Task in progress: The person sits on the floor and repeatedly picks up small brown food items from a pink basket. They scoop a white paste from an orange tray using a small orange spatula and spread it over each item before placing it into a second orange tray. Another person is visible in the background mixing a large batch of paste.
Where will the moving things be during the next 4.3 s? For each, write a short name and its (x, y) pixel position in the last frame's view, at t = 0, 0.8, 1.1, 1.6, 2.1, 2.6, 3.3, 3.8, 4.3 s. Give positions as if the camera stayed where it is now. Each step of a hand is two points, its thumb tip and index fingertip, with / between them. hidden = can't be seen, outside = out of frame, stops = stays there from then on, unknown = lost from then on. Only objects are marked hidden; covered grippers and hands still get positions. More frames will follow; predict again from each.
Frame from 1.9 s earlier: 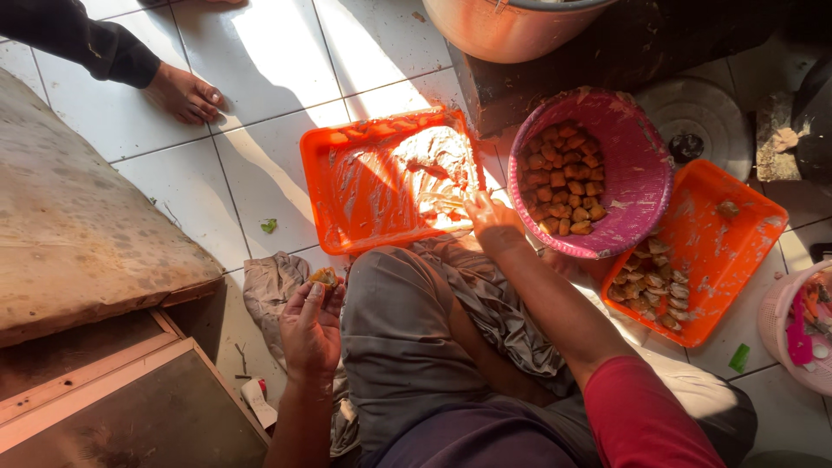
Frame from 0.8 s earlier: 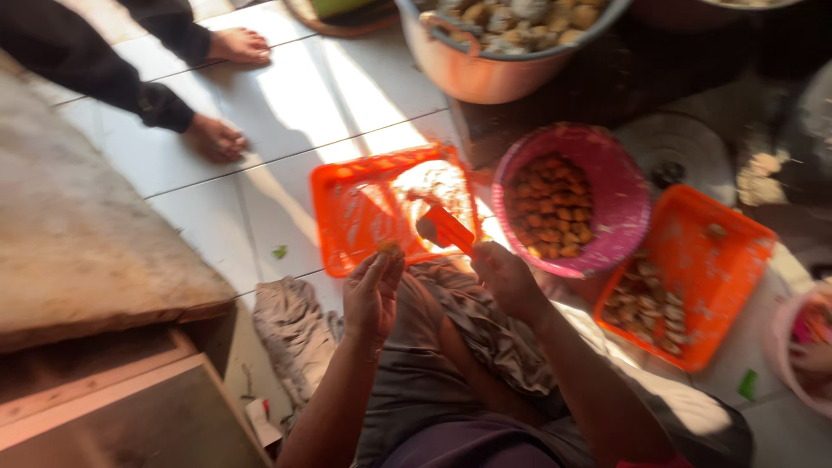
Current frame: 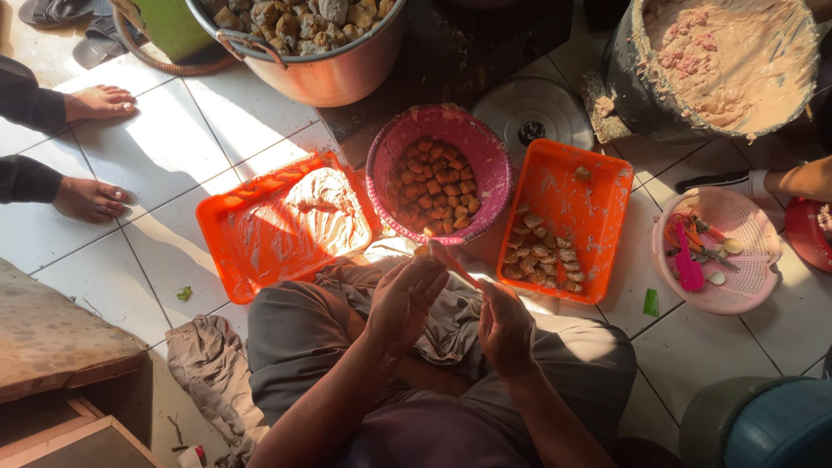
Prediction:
small orange spatula: (455, 266) (482, 283) (473, 293) (520, 300) (487, 288) (522, 277) (492, 282) (502, 261) (636, 260)
small brown tofu piece: (425, 252) (440, 278) (437, 275) (445, 262) (443, 273) (451, 287) (447, 303) (458, 235) (505, 227)
left hand: (415, 257)/(431, 255) (422, 275)/(435, 277) (419, 273)/(433, 276) (425, 268)/(441, 267) (436, 281)/(438, 267) (445, 298)/(449, 246) (440, 303)/(468, 255) (460, 242)/(459, 224) (509, 240)/(510, 217)
right hand: (484, 295)/(482, 280) (518, 312)/(509, 295) (520, 325)/(507, 302) (538, 330)/(535, 309) (532, 318)/(526, 295) (555, 299)/(550, 283) (538, 289)/(531, 280) (538, 298)/(538, 280) (617, 293)/(622, 279)

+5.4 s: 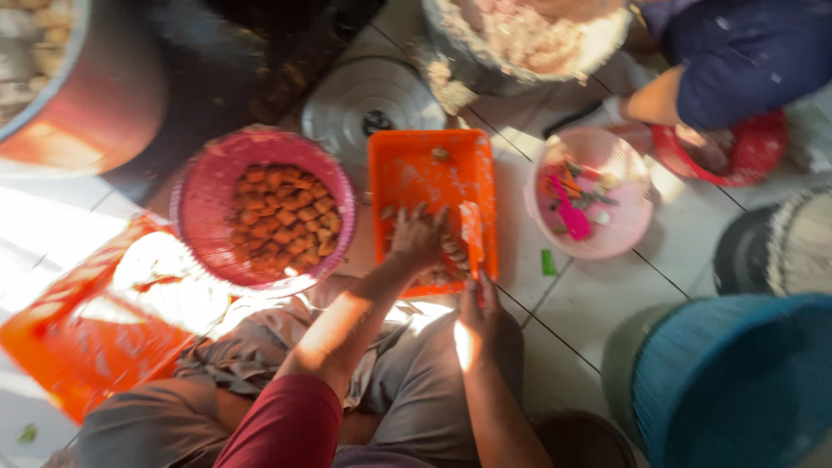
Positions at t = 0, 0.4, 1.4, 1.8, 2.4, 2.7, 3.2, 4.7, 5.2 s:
small orange spatula: (472, 241) (489, 241) (449, 257) (277, 271) (190, 298) (139, 313) (182, 279) (132, 340) (203, 310)
small brown tofu piece: hidden hidden hidden (241, 313) (197, 351) (149, 368) (126, 364) (36, 434) (183, 314)
left hand: (440, 244)/(444, 203) (332, 301)/(319, 279) (319, 230)/(315, 223) (251, 320)/(244, 307) (197, 364)/(193, 349) (159, 381)/(147, 363) (114, 380)/(118, 371) (31, 449)/(28, 450) (177, 333)/(179, 335)
right hand: (470, 287)/(479, 277) (491, 274)/(486, 273) (448, 288)/(449, 279) (274, 318)/(276, 304) (210, 337)/(214, 331) (163, 355)/(171, 350) (209, 304)/(225, 307) (170, 337)/(171, 332) (233, 331)/(229, 321)

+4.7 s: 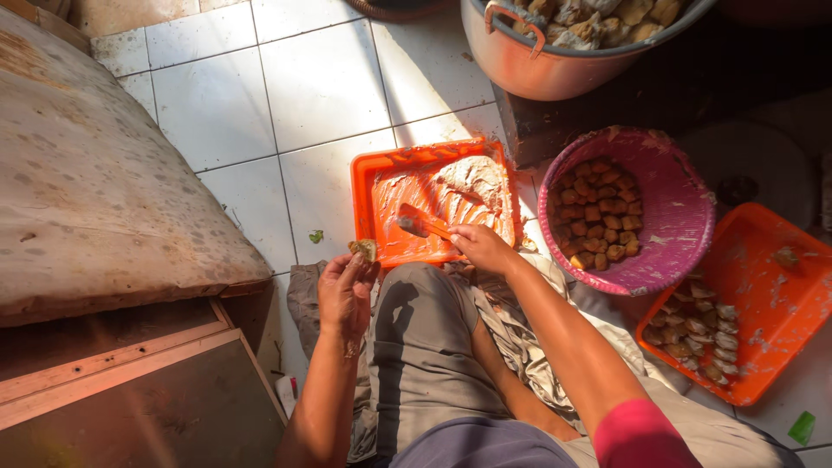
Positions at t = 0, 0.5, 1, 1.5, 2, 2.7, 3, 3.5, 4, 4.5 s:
small orange spatula: (425, 222) (564, 262) (588, 308) (621, 316) (667, 359) (671, 356) (666, 350) (667, 374) (676, 331) (494, 204)
small brown tofu piece: (364, 250) (530, 248) (559, 271) (573, 295) (587, 296) (616, 314) (621, 337) (620, 319) (567, 304) (392, 287)
left hand: (356, 258)/(354, 256) (514, 259)/(514, 261) (543, 275)/(543, 280) (561, 291)/(570, 296) (567, 292)/(568, 293) (605, 316)/(597, 310) (613, 340)/(611, 315) (613, 320)/(622, 320) (559, 304)/(560, 296) (389, 296)/(392, 280)
right hand: (454, 241)/(449, 236) (574, 295)/(577, 286) (623, 351)/(626, 327) (658, 362)/(652, 332) (705, 404)/(708, 377) (684, 408)/(683, 378) (698, 404)/(689, 380) (709, 420)/(716, 394) (684, 372)/(692, 349) (498, 236)/(499, 234)

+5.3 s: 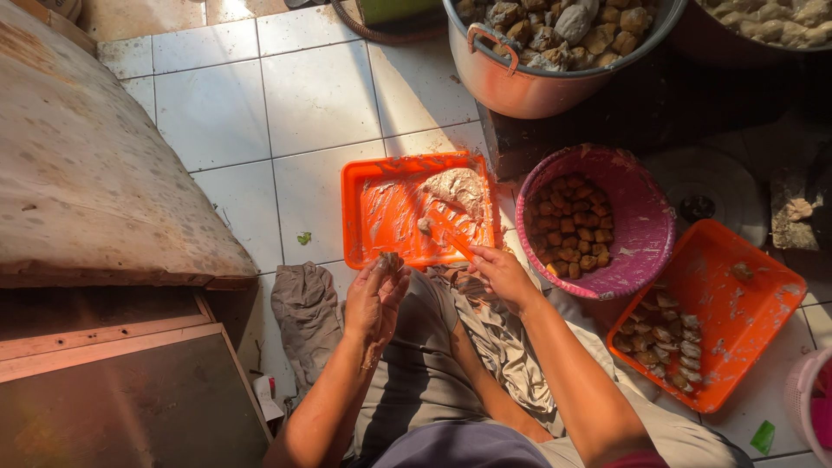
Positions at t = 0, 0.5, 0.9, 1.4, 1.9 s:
small orange spatula: (452, 233) (505, 269) (521, 288) (558, 315) (580, 305)
small brown tofu piece: (390, 263) (473, 256) (486, 263) (498, 272) (529, 288)
left hand: (383, 262)/(390, 258) (465, 263)/(472, 257) (469, 265)/(481, 264) (479, 269)/(492, 268) (513, 285)/(526, 276)
right hand: (478, 262)/(470, 251) (524, 307)/(520, 289) (539, 321)/(539, 299) (584, 360)/(582, 332) (615, 350)/(612, 326)

